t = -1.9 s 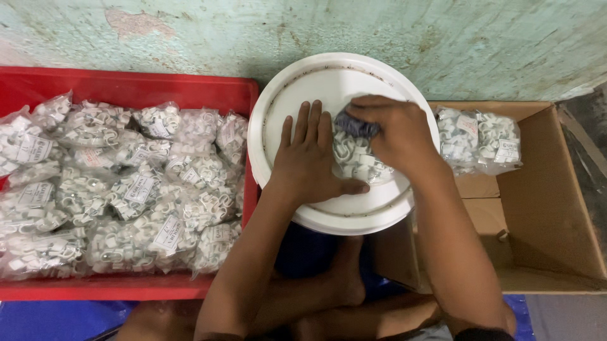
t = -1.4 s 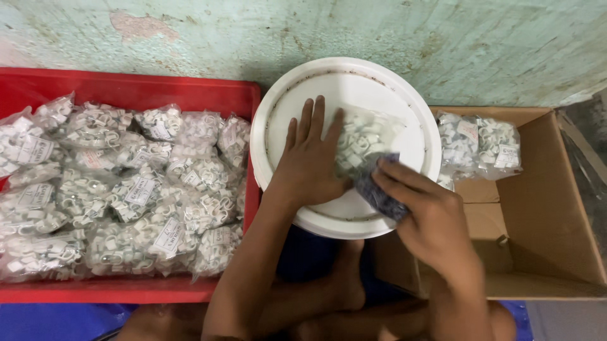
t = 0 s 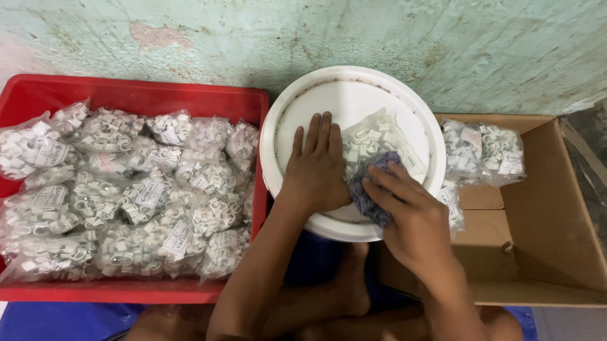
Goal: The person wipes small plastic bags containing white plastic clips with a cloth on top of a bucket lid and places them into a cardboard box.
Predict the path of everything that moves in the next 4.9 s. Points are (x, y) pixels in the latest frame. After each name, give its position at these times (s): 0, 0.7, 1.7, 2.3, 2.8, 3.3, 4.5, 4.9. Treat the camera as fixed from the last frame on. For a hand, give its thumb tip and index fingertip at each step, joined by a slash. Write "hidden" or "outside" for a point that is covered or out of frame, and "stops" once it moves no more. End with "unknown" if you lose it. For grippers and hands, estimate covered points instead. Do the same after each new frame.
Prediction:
dark blue patterned cloth: (372, 188) (354, 105) stops
plastic bag of white clips: (374, 150) (369, 161) (507, 191) (464, 210) (451, 207) (448, 200) (458, 206) (455, 211)
left hand: (359, 192)/(332, 127) (382, 195)/(348, 138) (530, 193)/(512, 164) (470, 190)/(471, 194) (464, 216)/(461, 210) (464, 216)/(453, 213) (498, 200)/(488, 196) (490, 254)/(491, 249)
right hand: (395, 203)/(362, 180) (381, 184)/(374, 147) (567, 212)/(567, 188) (501, 213)/(495, 204) (476, 208)/(479, 207) (469, 207)/(479, 191) (478, 232)/(480, 198) (511, 220)/(515, 216)

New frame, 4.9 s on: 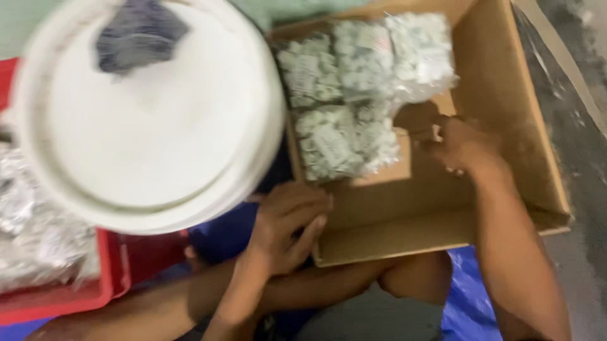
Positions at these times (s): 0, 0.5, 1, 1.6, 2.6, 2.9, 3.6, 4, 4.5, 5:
dark blue patterned cloth: (140, 36) (140, 36) (140, 36) (140, 36) (140, 36) (140, 36) (140, 50) (166, 116) (172, 98) (181, 101)
plastic bag of white clips: outside outside outside (11, 210) outside outside (62, 166) (107, 152) (107, 157) (113, 152)
left hand: (322, 217)/(330, 207) outside/(8, 333) outside outside outside outside (69, 196)/(25, 125) (117, 194)/(51, 87) (131, 193)/(61, 89) (150, 187)/(65, 88)
right hand: (422, 145)/(435, 138) (251, 200)/(250, 167) outside outside/(1, 184) outside outside (109, 96)/(31, 46) (119, 147)/(34, 128) (135, 137)/(56, 115) (153, 158)/(74, 117)

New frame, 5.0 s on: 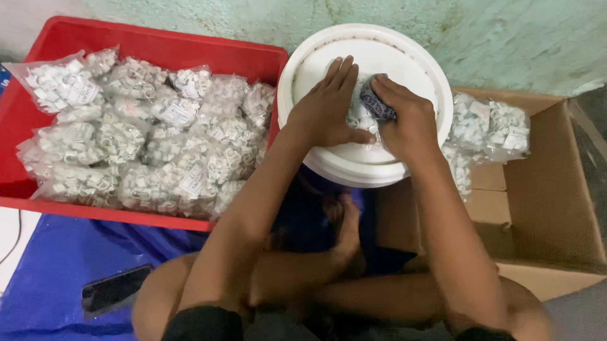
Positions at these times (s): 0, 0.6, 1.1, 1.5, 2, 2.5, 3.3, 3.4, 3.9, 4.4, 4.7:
dark blue patterned cloth: (376, 99) (374, 98) (373, 105) (373, 105) (372, 105) (374, 103) (384, 100) (382, 100) (363, 109) (363, 133) (372, 116)
plastic bag of white clips: (362, 112) (362, 112) (366, 109) (365, 109) (365, 111) (365, 111) (373, 107) (371, 106) (362, 108) (357, 105) (365, 100)
left hand: (374, 141)/(354, 66) (373, 143)/(356, 69) (377, 144)/(355, 67) (380, 143)/(357, 67) (380, 144)/(358, 68) (380, 143)/(358, 68) (383, 141)/(361, 67) (383, 142)/(360, 68) (373, 128)/(364, 70) (365, 133)/(359, 66) (372, 126)/(362, 62)
right hand: (394, 123)/(372, 83) (393, 125)/(373, 84) (397, 134)/(373, 101) (403, 136)/(377, 101) (400, 133)/(381, 100) (404, 132)/(383, 99) (413, 121)/(401, 92) (416, 123)/(403, 93) (403, 125)/(379, 96) (412, 130)/(375, 99) (408, 116)/(379, 90)

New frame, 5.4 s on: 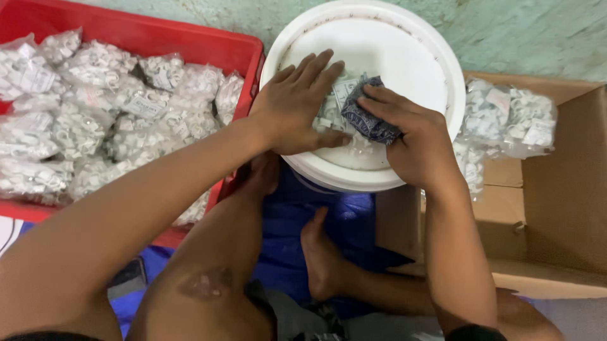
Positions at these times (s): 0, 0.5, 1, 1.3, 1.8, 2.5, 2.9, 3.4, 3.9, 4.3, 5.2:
dark blue patterned cloth: (368, 112) (370, 109) (354, 106) (359, 77) (357, 111) (356, 121) (355, 84) (358, 89) (356, 83) (355, 115) (362, 126)
plastic bag of white clips: (340, 112) (345, 105) (344, 88) (347, 105) (348, 91) (347, 91) (341, 110) (342, 114) (342, 114) (350, 93) (351, 92)
left hand: (351, 139)/(342, 64) (350, 140)/(344, 60) (338, 131)/(342, 45) (354, 139)/(343, 44) (345, 146)/(337, 50) (345, 146)/(339, 53) (352, 149)/(335, 51) (351, 149)/(338, 50) (352, 144)/(338, 50) (331, 132)/(339, 53) (343, 145)/(344, 51)
right hand: (397, 135)/(363, 102) (405, 140)/(364, 95) (369, 129)/(342, 91) (378, 100)/(344, 60) (374, 128)/(342, 93) (371, 142)/(341, 107) (367, 114)/(342, 68) (376, 118)/(347, 69) (375, 107)/(343, 67) (379, 134)/(336, 108) (369, 143)/(342, 120)

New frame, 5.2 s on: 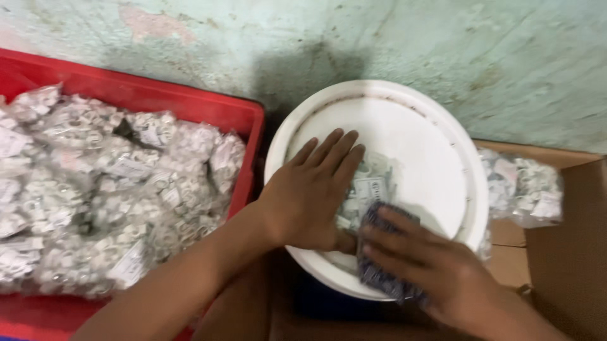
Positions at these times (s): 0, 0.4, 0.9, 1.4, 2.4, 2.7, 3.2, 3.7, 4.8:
dark blue patterned cloth: (388, 251) (386, 192) (387, 248) (398, 252) (383, 192) (389, 192) (379, 210) (388, 232) (424, 214)
plastic bag of white clips: (368, 191) (364, 208) (365, 203) (367, 203) (360, 211) (365, 206) (357, 201) (369, 192) (370, 199)
left hand: (358, 249)/(360, 148) (361, 259)/(357, 147) (352, 272)/(369, 155) (351, 266)/(369, 157) (362, 259)/(358, 147) (362, 261)/(358, 147) (364, 258)/(357, 147) (361, 253)/(358, 146) (360, 222)/(344, 155)
right hand: (397, 270)/(366, 244) (392, 216)/(370, 174) (386, 264)/(361, 250) (419, 258)/(379, 259) (389, 207)/(366, 173) (395, 213)/(372, 173) (373, 222)/(357, 191) (396, 244)/(366, 223) (436, 232)/(411, 200)

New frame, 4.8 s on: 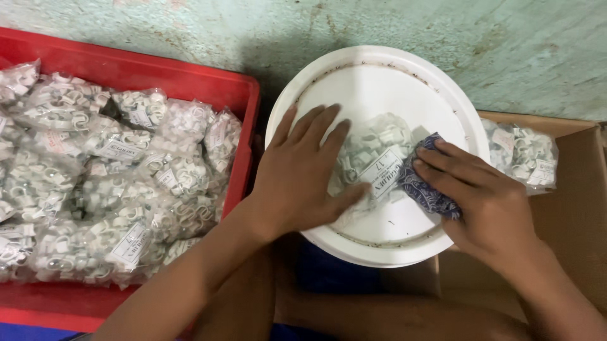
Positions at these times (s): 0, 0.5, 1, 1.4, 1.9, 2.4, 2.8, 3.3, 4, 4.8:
dark blue patterned cloth: (429, 178) (364, 150) (356, 173) (363, 152) (416, 156) (411, 157) (442, 207) (432, 161) (401, 132) (393, 142)
plastic bag of white clips: (374, 166) (359, 180) (382, 143) (359, 183) (380, 174) (378, 174) (382, 168) (386, 155) (385, 164) (386, 174)
left hand: (365, 189)/(347, 122) (373, 213)/(335, 122) (359, 209)/(335, 123) (374, 214)/(336, 124) (374, 216)/(339, 125) (374, 216)/(339, 126) (374, 215)/(340, 125) (344, 161)/(352, 107) (383, 201)/(368, 118) (384, 206)/(365, 118)
right hand: (440, 197)/(415, 165) (386, 165)/(349, 139) (383, 187)/(346, 166) (384, 173)/(354, 137) (440, 187)/(412, 133) (432, 183)/(406, 132) (469, 236)/(430, 179) (433, 184)/(421, 141) (419, 150)/(389, 112) (408, 153)/(386, 119)

